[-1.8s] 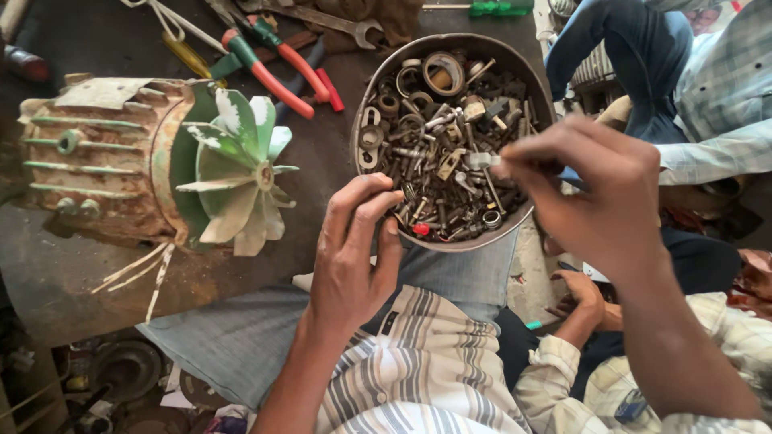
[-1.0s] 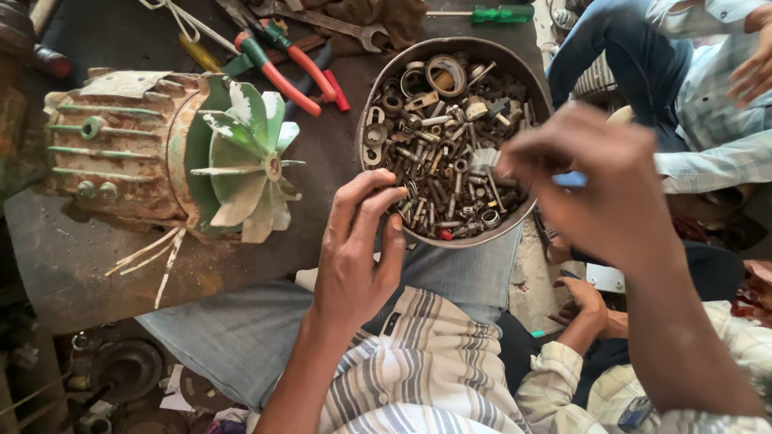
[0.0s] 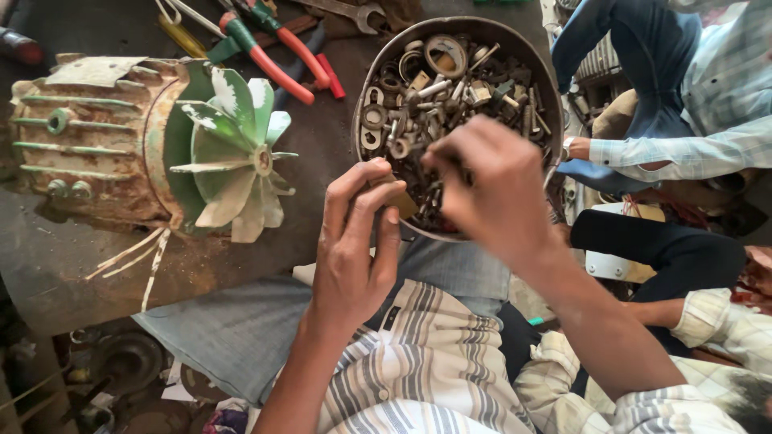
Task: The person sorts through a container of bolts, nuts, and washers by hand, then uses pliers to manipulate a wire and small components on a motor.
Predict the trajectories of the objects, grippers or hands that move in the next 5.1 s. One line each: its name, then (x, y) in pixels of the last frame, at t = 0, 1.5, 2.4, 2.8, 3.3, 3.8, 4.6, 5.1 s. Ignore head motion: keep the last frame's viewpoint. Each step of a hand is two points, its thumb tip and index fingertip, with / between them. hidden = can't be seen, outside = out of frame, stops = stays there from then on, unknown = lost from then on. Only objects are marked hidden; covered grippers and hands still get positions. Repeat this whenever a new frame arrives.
round metal tin of bolts and nuts: (458, 128) (446, 129) (451, 130) (449, 128) (455, 123) (450, 120) (448, 120) (443, 120)
left hand: (390, 210)/(397, 182) (400, 211)/(344, 154) (399, 217)/(345, 160) (403, 218)/(347, 161) (408, 218)/(350, 161) stops
right hand: (432, 164)/(435, 160) (413, 134)/(370, 115) (443, 150)/(401, 135) (443, 109)/(411, 90) (481, 207)/(434, 185) (433, 159)/(387, 120) (445, 172)/(404, 150) (490, 114)/(451, 97)

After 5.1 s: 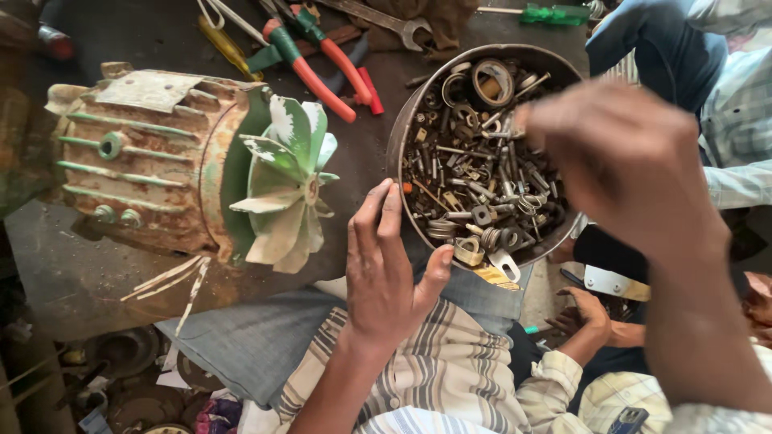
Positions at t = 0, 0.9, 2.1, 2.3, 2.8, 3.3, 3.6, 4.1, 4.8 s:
round metal tin of bolts and nuts: (495, 157) (494, 162) (506, 154) (506, 160) (485, 120) (496, 113) (491, 103) (488, 96) (495, 104)
small flat silver metal plate: hidden hidden (524, 199) (550, 207) (559, 128) (560, 60) (509, 45) (484, 87) (557, 66)
left hand: (451, 247)/(392, 189) (447, 250)/(391, 191) (463, 270)/(434, 209) (460, 272)/(438, 217) (474, 244)/(442, 201) (442, 184)/(422, 146) (440, 173)/(420, 134) (435, 173)/(419, 132) (437, 176)/(430, 147)
right hand: (544, 156)/(510, 139) (451, 118)/(436, 99) (532, 231)/(526, 215) (568, 218)/(569, 212) (604, 134)/(594, 135) (586, 67)/(586, 51) (523, 37)/(524, 22) (507, 108)/(498, 84) (568, 64)/(572, 47)

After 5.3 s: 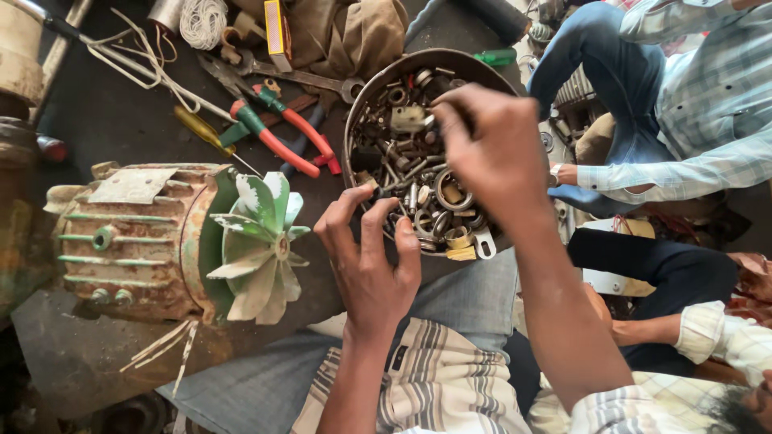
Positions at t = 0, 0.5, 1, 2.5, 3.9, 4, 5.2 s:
small flat silver metal plate: (431, 122) (466, 113) (506, 103) (437, 68) (447, 83) (448, 84) (460, 179)
right hand: (448, 102)/(450, 94) (477, 93)/(478, 83) (518, 98)/(514, 87) (457, 79)/(460, 68) (453, 114)/(459, 103) (456, 95)/(463, 83) (474, 173)/(474, 154)

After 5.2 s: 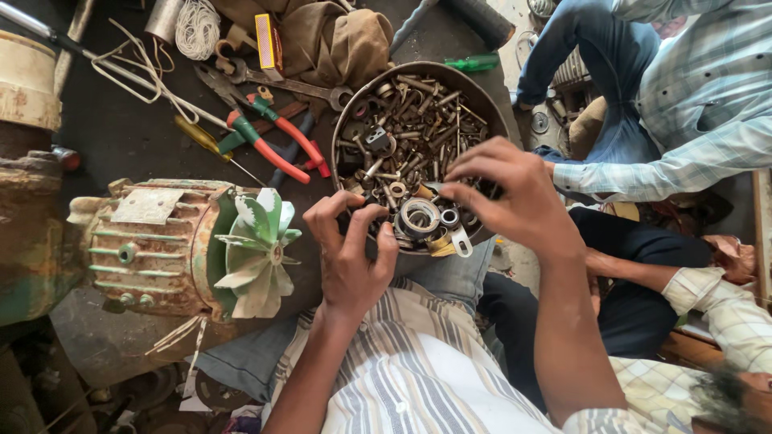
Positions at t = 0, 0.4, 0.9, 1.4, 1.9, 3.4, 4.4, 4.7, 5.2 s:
pliers with red and green handles: (257, 121) (257, 121) (257, 121) (257, 121) (257, 121) (257, 121) (324, 117) (401, 285) (399, 282)
short thin wire pin: hidden hidden hidden (422, 266) (408, 284) (365, 319) (239, 335) (292, 297) (327, 278)
left hand: (383, 228)/(380, 211) (384, 230)/(380, 213) (400, 241)/(390, 219) (411, 278)/(411, 264) (402, 297)/(401, 284) (354, 334)/(346, 322) (223, 352)/(219, 360) (270, 316)/(276, 323) (304, 319)/(303, 317)
right hand: (449, 187)/(450, 170) (451, 138)/(443, 128) (462, 187)/(459, 183) (437, 261)/(430, 251) (413, 281)/(419, 273) (374, 325)/(377, 305) (333, 188)/(325, 153) (413, 329)/(389, 309) (403, 325)/(383, 304)

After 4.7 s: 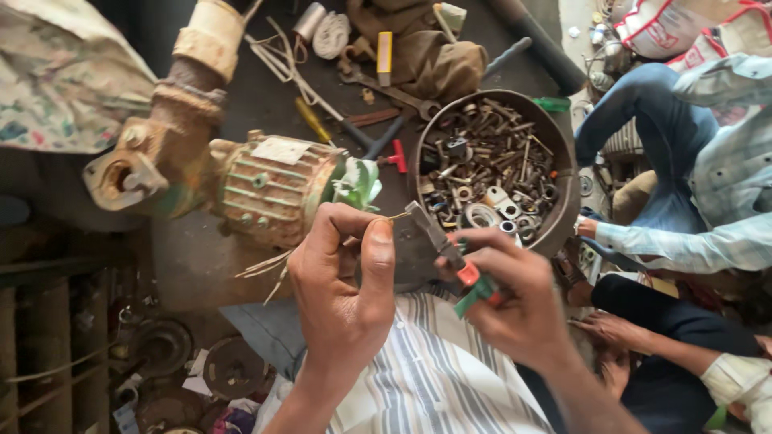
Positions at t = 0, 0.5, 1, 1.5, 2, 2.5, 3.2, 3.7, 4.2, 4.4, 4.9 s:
pliers with red and green handles: (458, 259) (457, 257) (455, 266) (467, 276) (475, 284) (498, 322) (523, 294) (504, 289) (499, 291) (498, 290) (509, 278)
short thin wire pin: (398, 216) (414, 221) (412, 236) (422, 246) (434, 249) (441, 256) (453, 268) (454, 279) (455, 283) (451, 293) hidden
left hand: (382, 223)/(377, 237) (408, 231)/(401, 235) (404, 245)/(404, 243) (415, 256)/(408, 254) (428, 270)/(414, 237) (439, 319)/(482, 290) (440, 291)/(444, 274) (444, 298)/(446, 276) (441, 306)/(448, 281) (456, 319)/(451, 284) (490, 323)/(472, 279)
right hand: (467, 293)/(451, 268) (457, 290)/(446, 264) (459, 295)/(446, 268) (466, 300)/(453, 272) (467, 307)/(464, 288) (512, 341)/(493, 339) (512, 324)/(489, 301) (497, 304)/(490, 281) (468, 304)/(480, 256) (470, 295)/(478, 258) (475, 262)/(502, 243)

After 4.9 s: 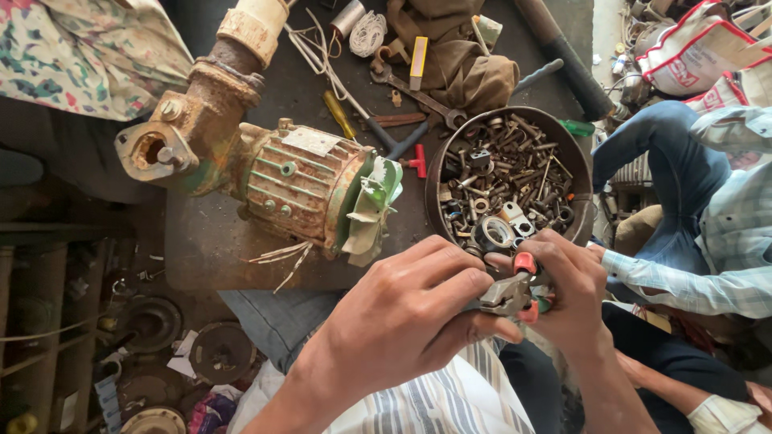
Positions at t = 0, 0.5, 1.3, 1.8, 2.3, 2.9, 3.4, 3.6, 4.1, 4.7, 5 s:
pliers with red and green handles: (517, 292) (524, 285) (507, 271) (502, 273) (499, 261) (529, 246) (573, 204) (572, 153) (571, 100) (629, 107) (610, 95)
short thin wire pin: hidden hidden hidden hidden (460, 239) (445, 233) (449, 225) (455, 239) (439, 247) stops
left hand: (506, 336)/(492, 290) (506, 307)/(477, 285) (497, 301)/(467, 273) (493, 289)/(469, 272) (453, 257)/(461, 243) (433, 241)/(456, 251) (444, 244)/(464, 224) (449, 256)/(460, 237) (436, 262)/(445, 245) (435, 266)/(440, 247) (436, 270)/(442, 252)
right hand: (487, 272)/(516, 257) (497, 253)/(531, 250) (488, 268)/(506, 251) (490, 277)/(501, 247) (509, 277)/(510, 255) (528, 254)/(513, 226) (532, 225)/(523, 213) (563, 170)/(572, 160) (577, 116)/(570, 122) (593, 129)/(607, 115) (589, 124)/(589, 127)

